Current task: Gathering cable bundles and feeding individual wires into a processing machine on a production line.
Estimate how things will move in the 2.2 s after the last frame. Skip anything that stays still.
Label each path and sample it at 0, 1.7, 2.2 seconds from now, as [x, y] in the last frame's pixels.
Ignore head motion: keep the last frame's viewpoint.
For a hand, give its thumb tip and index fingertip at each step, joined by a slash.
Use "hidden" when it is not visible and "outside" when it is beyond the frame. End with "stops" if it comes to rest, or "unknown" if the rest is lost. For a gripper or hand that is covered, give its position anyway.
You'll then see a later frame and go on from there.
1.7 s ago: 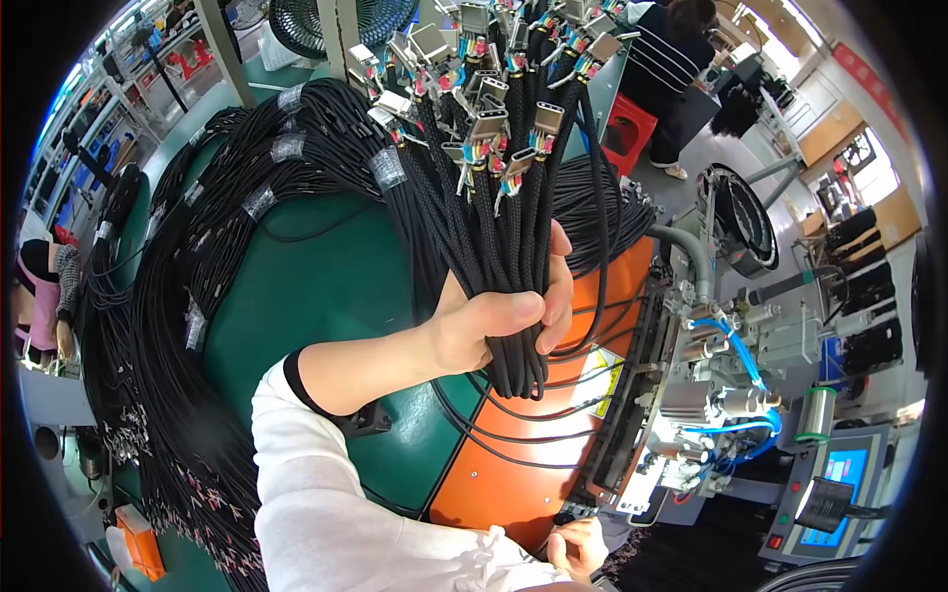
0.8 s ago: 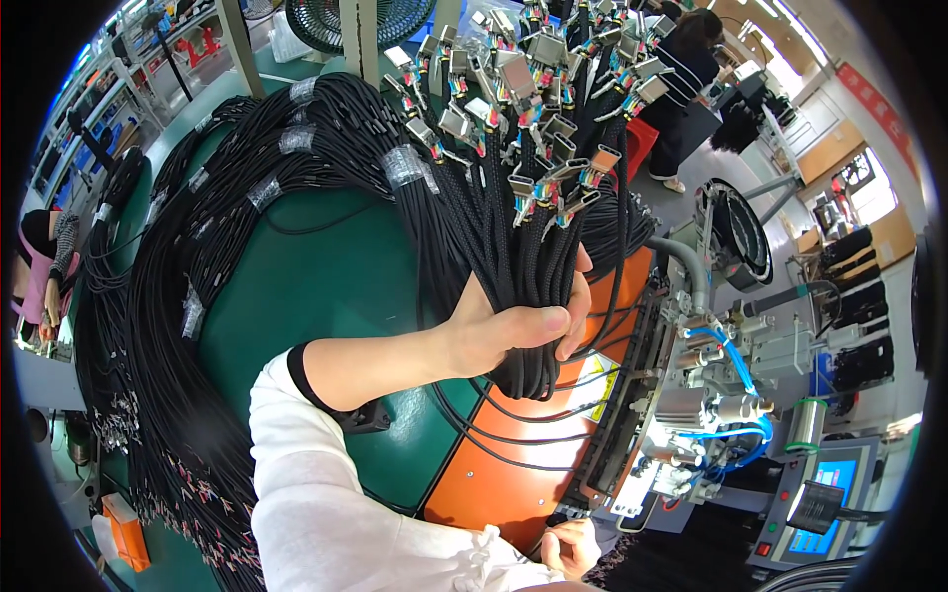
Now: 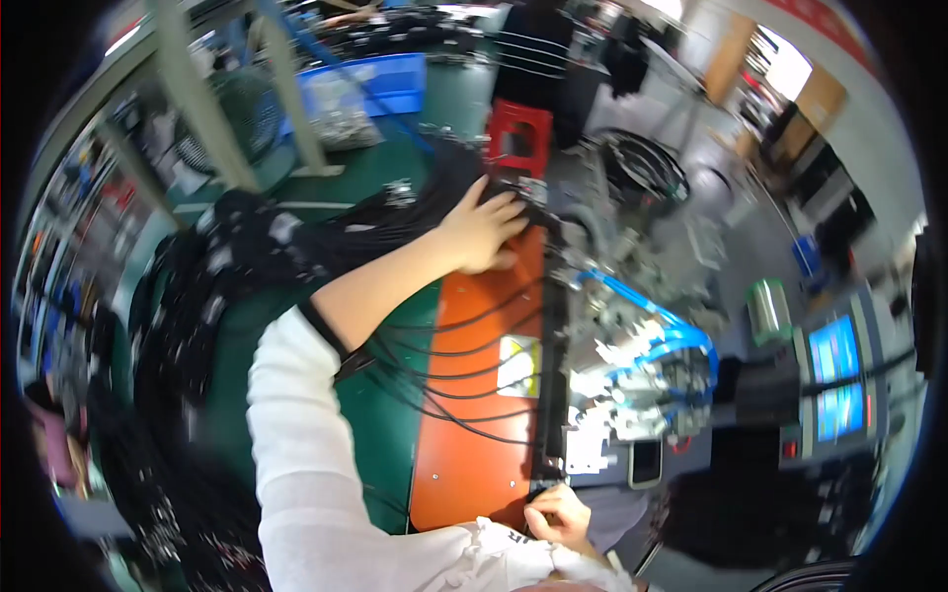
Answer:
black cable bundle with metal connectors: [432, 200] hidden [440, 345]
left hand: [507, 262]/[523, 221] [739, 371]/[767, 343] outside

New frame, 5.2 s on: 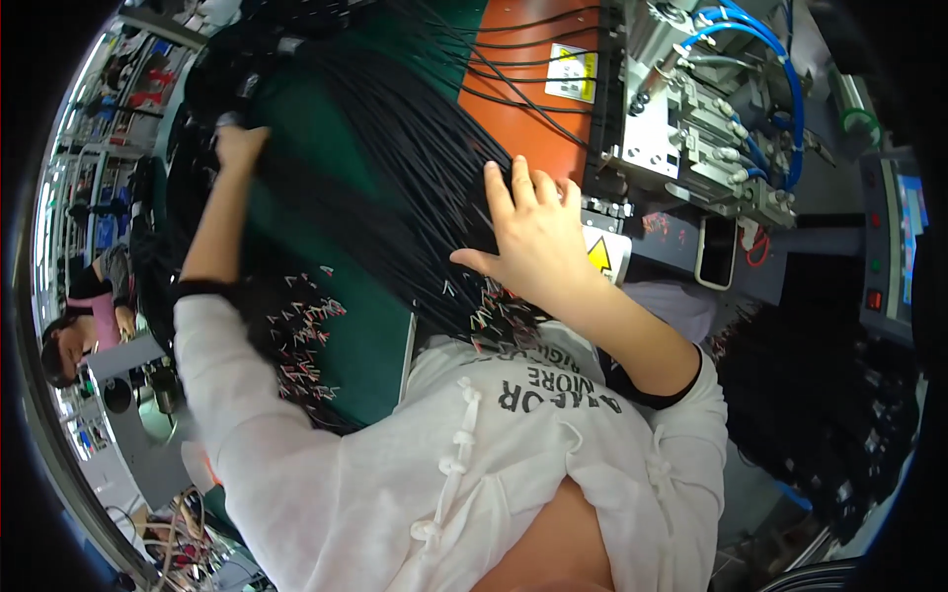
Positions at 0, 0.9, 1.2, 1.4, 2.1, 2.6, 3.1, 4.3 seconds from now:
black cable bundle with stripped colored wire ends: [355, 192] [371, 162] [300, 102] [290, 73] [420, 91] [414, 67] [440, 95] [450, 114]
left hand: [257, 130]/[228, 126] [252, 59]/[250, 66] [164, 19]/[155, 35] unknown
right hand: [464, 247]/[500, 169] [482, 216]/[503, 179] [344, 162]/[352, 142] [343, 196]/[334, 192] [419, 155]/[422, 166] [454, 127]/[448, 126] [607, 201]/[536, 227] [650, 223]/[653, 212]

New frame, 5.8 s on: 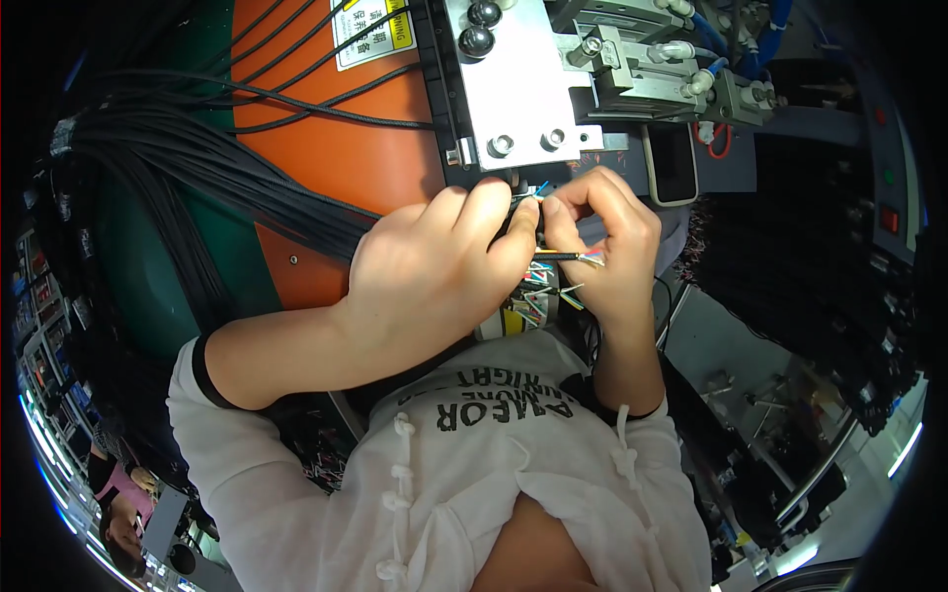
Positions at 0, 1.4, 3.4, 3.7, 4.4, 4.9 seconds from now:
black cable bundle with stripped colored wire ends: [252, 185] [240, 175] [236, 171] [237, 170] stops
left hand: [482, 238]/[533, 205] [502, 263]/[531, 217] [482, 228]/[503, 206] [457, 236]/[471, 203] [504, 259]/[516, 225] [490, 252]/[517, 231]
right hand: [552, 200]/[558, 200] [546, 258]/[565, 235] [540, 185]/[549, 178] [561, 256]/[571, 234] [567, 234]/[582, 217] [560, 212]/[579, 213]

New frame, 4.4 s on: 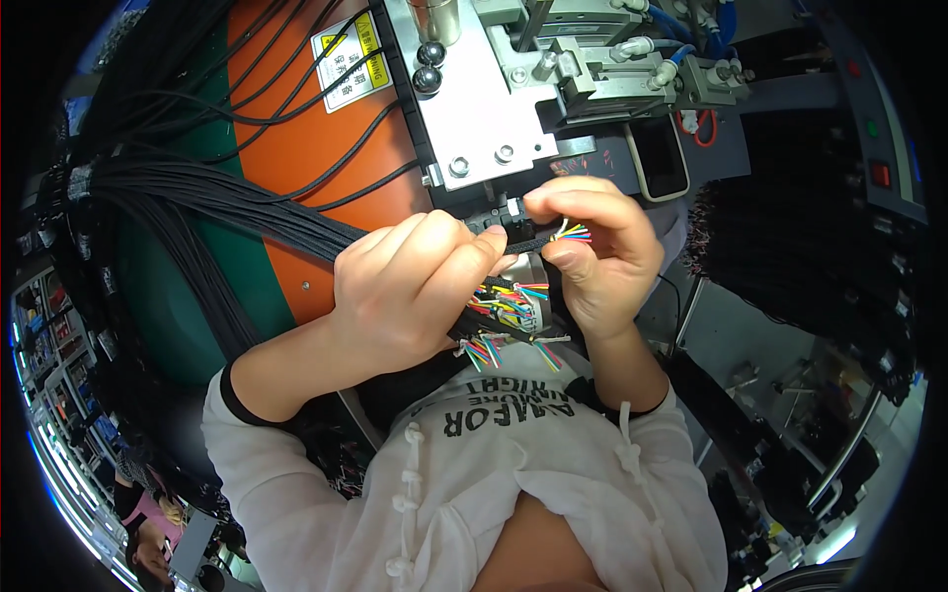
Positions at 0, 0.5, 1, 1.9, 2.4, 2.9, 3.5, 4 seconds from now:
left hand: [490, 268]/[495, 235] [478, 263]/[497, 242] [479, 268]/[504, 226] [461, 265]/[501, 216] [466, 256]/[493, 220] [473, 234]/[487, 213] [448, 245]/[455, 218] [488, 271]/[484, 231]
right hand: [539, 238]/[553, 221] [538, 219]/[556, 218] [535, 206]/[545, 205] [531, 205]/[539, 204] [531, 203]/[539, 202] [526, 191]/[532, 189] [505, 252]/[501, 237] [507, 252]/[526, 224]

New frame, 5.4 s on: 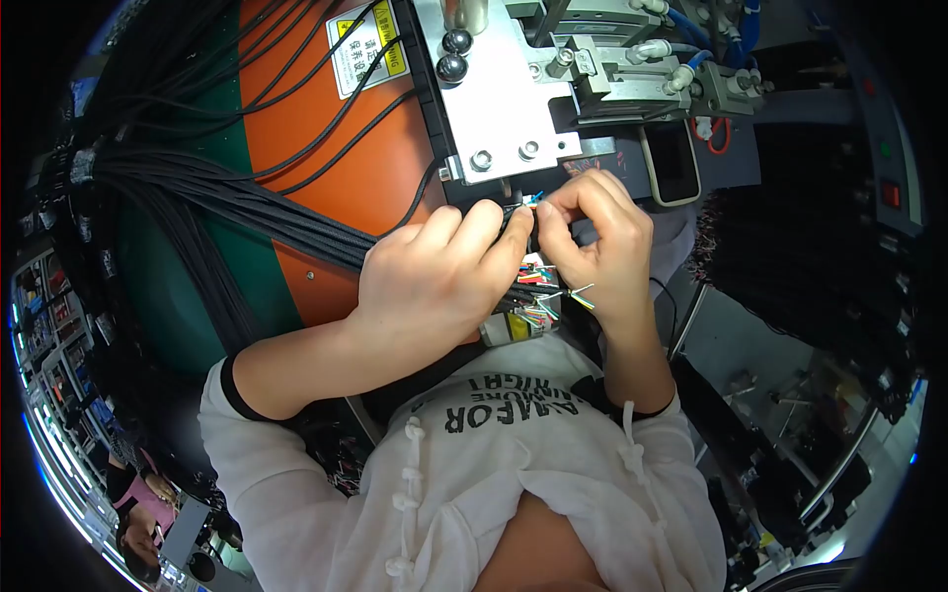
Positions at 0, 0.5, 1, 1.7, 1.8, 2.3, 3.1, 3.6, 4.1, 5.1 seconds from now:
left hand: [484, 268]/[515, 216] [483, 239]/[508, 206] [469, 243]/[472, 223] [500, 275]/[508, 223] [500, 270]/[503, 218] [499, 276]/[505, 229] [477, 259]/[526, 207] [483, 238]/[505, 206] [452, 237]/[459, 210] [506, 278]/[516, 247]
right hand: [545, 203]/[557, 208] [542, 199]/[542, 199] [521, 255]/[522, 231] [524, 247]/[553, 216] [532, 229]/[558, 206] [552, 223]/[564, 217] [547, 200]/[554, 201] [532, 195]/[543, 193] [510, 250]/[508, 221] [535, 265]/[561, 241]

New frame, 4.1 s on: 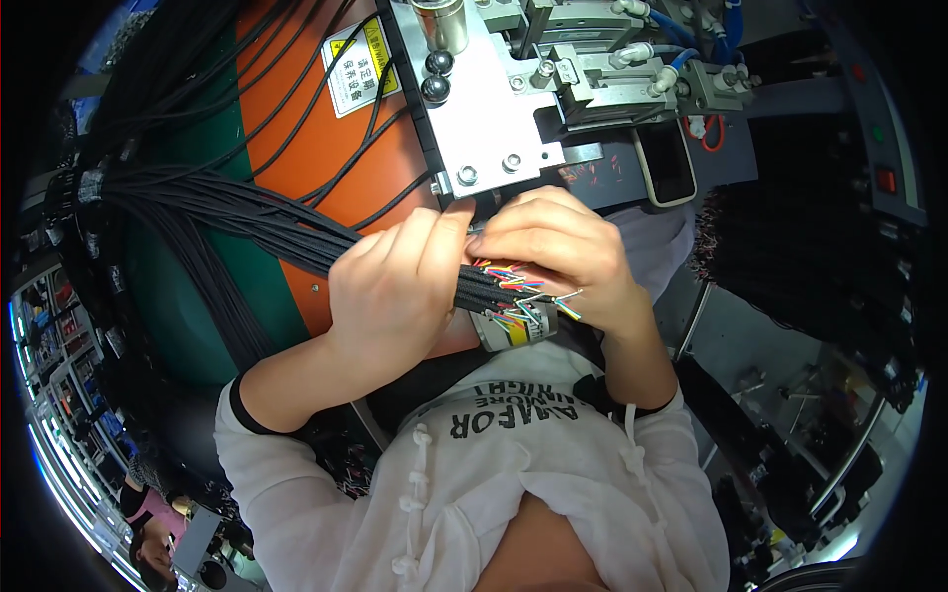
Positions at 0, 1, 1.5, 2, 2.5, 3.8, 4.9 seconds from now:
left hand: [450, 248]/[455, 222] [501, 286]/[509, 256] [497, 271]/[498, 248] [485, 278]/[518, 234] [477, 272]/[517, 222] [473, 263]/[498, 216] [489, 266]/[510, 231]
right hand: [506, 259]/[502, 231] [529, 273]/[552, 249] [525, 242]/[549, 226] [550, 232]/[563, 230] [540, 210]/[548, 215] [516, 287]/[519, 252] [545, 248]/[561, 240]

